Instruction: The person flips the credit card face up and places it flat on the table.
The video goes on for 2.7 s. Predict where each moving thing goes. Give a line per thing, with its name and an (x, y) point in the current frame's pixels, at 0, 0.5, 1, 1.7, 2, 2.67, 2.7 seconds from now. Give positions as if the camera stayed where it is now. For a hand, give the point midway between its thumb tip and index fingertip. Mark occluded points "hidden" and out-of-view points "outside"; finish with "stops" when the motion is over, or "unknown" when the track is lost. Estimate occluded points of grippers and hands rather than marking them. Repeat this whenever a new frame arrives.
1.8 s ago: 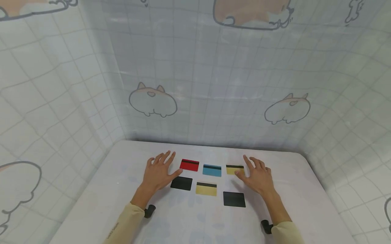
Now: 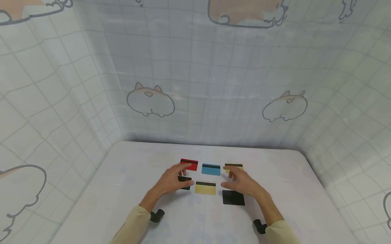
left hand: (187, 176) (192, 181) (192, 185) stops
right hand: (218, 178) (214, 183) (211, 186) stops

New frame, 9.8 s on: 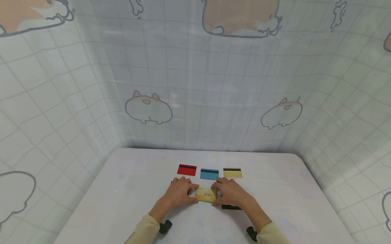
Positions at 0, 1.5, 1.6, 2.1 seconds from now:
left hand: (193, 196) (185, 192) (184, 191) (180, 192)

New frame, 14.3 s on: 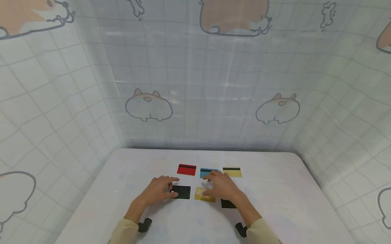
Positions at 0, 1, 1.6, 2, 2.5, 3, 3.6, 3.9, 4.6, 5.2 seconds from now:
left hand: (172, 190) (190, 196) (204, 198) (211, 199) (217, 201) stops
right hand: (198, 189) (224, 198) (231, 200) (233, 202) stops

